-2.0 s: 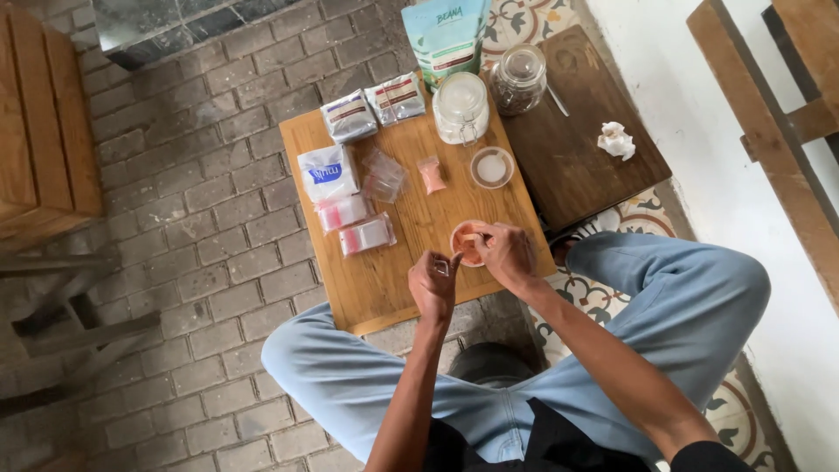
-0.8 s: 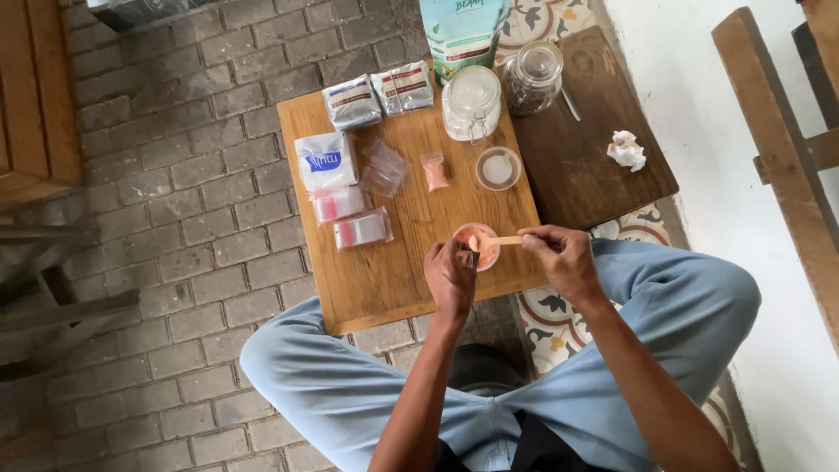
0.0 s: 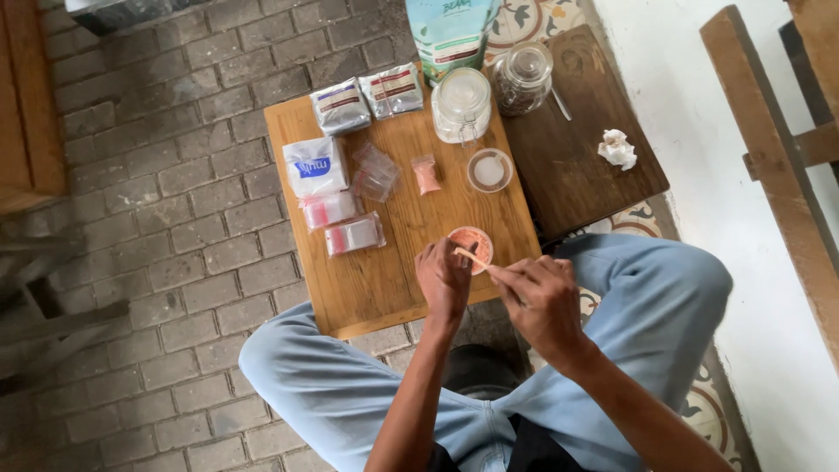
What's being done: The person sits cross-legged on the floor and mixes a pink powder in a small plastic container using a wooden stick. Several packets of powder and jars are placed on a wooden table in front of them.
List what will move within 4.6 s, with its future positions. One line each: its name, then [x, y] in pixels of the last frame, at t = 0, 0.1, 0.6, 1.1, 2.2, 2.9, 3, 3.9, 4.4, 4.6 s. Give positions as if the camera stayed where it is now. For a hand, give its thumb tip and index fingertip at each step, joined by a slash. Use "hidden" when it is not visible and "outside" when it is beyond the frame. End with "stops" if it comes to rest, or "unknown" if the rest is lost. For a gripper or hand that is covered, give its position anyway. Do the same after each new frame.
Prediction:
small wooden spoon: [478, 261] [496, 253] [472, 249] [476, 235] [468, 251] stops
small clear zip bag: [460, 261] [449, 261] [441, 270] [440, 284] [435, 278] [429, 271] stops
left hand: [477, 245]/[459, 257] [470, 246]/[454, 258] [459, 254]/[446, 266] [456, 266]/[444, 280] [452, 261]/[440, 276] [447, 255]/[434, 266] [448, 253]/[434, 262] [444, 257]/[433, 256] [447, 257]/[435, 255] [449, 255]/[435, 248]
right hand: [494, 275]/[488, 272] [509, 264]/[503, 258] [479, 256]/[476, 254] [486, 242]/[482, 241] [471, 255]/[468, 256] [473, 253]/[470, 255] [474, 256]/[469, 252] [466, 252]/[463, 247] [478, 245]/[473, 240] [489, 246]/[485, 240]

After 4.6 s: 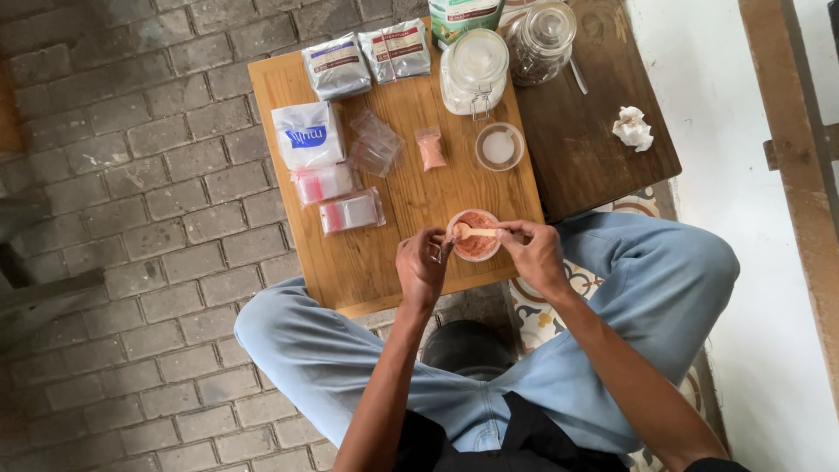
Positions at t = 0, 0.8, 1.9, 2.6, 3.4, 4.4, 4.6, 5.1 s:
small wooden spoon: [481, 232] [493, 235] [486, 255] [487, 243] [482, 235] [489, 233] [486, 232] [480, 233]
small clear zip bag: [437, 250] [451, 247] [462, 250] [438, 247] [431, 259] [435, 249] stops
left hand: [457, 241]/[443, 233] [458, 236]/[453, 238] [487, 240]/[464, 243] [460, 234]/[443, 239] [453, 251]/[438, 255] [459, 243]/[442, 244] [458, 241]/[442, 242] [458, 244]/[444, 227]
right hand: [500, 232]/[496, 226] [514, 236]/[513, 230] [504, 261]/[498, 259] [491, 244]/[492, 245] [487, 241]/[488, 245] [494, 238]/[492, 233] [485, 235]/[486, 232] [485, 232]/[485, 229]

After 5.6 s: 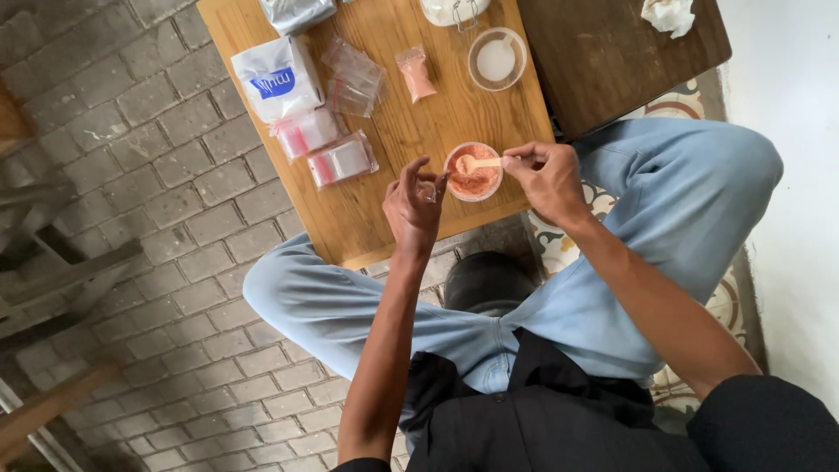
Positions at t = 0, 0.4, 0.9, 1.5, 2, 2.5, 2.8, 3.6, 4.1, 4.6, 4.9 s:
small wooden spoon: [488, 163] [507, 152] [485, 176] [475, 188] [478, 175] [480, 168] [475, 165] [481, 162] [501, 167] [468, 200] [467, 207]
small clear zip bag: [427, 191] [442, 191] [451, 185] [446, 188] [423, 210] [423, 209] [425, 210] [427, 212] [450, 191] stops
left hand: [449, 174]/[427, 160] [466, 173]/[438, 150] [463, 171]/[443, 143] [472, 171]/[436, 145] [447, 190]/[411, 171] [446, 191]/[414, 172] [447, 192]/[416, 174] [452, 192]/[418, 172] [472, 180]/[439, 155] stops
right hand: [504, 160]/[502, 151] [531, 150]/[531, 140] [508, 177]/[510, 169] [501, 198]/[498, 203] [483, 177]/[481, 177] [479, 166]/[475, 164] [474, 165]/[472, 164] [498, 158]/[492, 150] [525, 160]/[521, 155] [484, 207]/[481, 203] [487, 221]/[480, 221]

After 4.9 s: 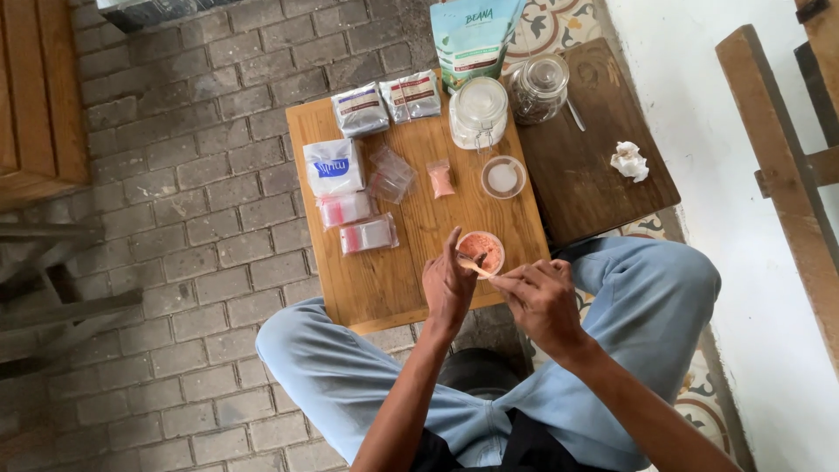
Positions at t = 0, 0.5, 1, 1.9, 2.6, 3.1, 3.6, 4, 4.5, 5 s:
small wooden spoon: [481, 270] [485, 261] [476, 254] [485, 261] [477, 253] [485, 243] [479, 244] [482, 249] [500, 248] [496, 257]
small clear zip bag: [464, 266] [442, 269] [440, 269] [433, 272] [439, 269] [440, 270] [441, 271] [442, 269] [450, 270] [462, 267]
left hand: [484, 257]/[457, 230] [460, 259]/[436, 235] [458, 258]/[436, 233] [448, 264]/[431, 238] [458, 261]/[440, 235] [458, 263]/[438, 237] [458, 263]/[440, 238] [459, 262]/[442, 237] [467, 257]/[456, 246] [473, 253]/[468, 241]
right hand: [496, 284]/[491, 282] [486, 266]/[484, 261] [482, 257]/[482, 254] [482, 262]/[482, 262] [493, 262]/[495, 262] [490, 252]/[491, 250] [481, 245]/[478, 242] [486, 251]/[484, 248] [516, 246]/[517, 242] [515, 258]/[516, 252]

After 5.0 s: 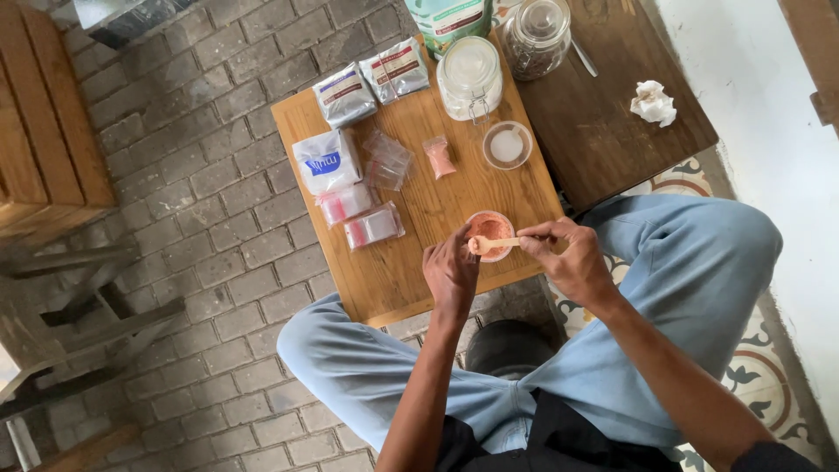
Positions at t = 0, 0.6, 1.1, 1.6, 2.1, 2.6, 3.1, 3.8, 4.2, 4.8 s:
small wooden spoon: [499, 243] [487, 253] [487, 248] [496, 245] [491, 230] [493, 225] [488, 228] [498, 226] [495, 226] [495, 242]
left hand: [478, 238]/[471, 226] [490, 237]/[476, 225] [484, 236]/[470, 223] [469, 242]/[456, 233] stops
right hand: [520, 242]/[521, 235] [500, 262]/[498, 261] [507, 254]/[503, 256] [496, 252]/[499, 252] [492, 229]/[490, 227] [499, 224]/[494, 221] [494, 226]/[491, 222] [509, 221]/[509, 216] [505, 228]/[502, 226] [500, 247]/[504, 253]

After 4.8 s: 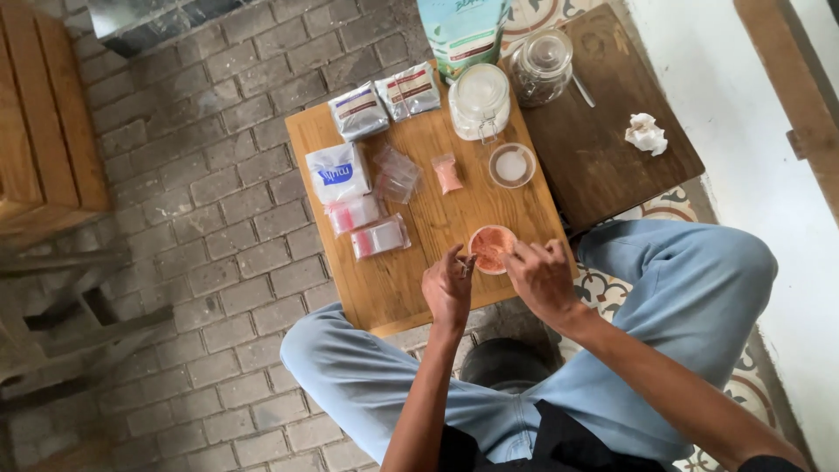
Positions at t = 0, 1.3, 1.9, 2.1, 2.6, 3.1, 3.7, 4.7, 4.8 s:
small wooden spoon: [502, 253] [500, 251] [495, 257] [496, 256] [501, 254] [514, 241] [503, 257] [495, 270] [492, 268]
right hand: [506, 259]/[511, 264] [505, 252]/[503, 250] [494, 259]/[494, 255] [497, 257]/[496, 255] [506, 254]/[506, 250] [526, 239]/[525, 236] [520, 254]/[519, 251] [504, 274]/[505, 279] [505, 275]/[503, 278]

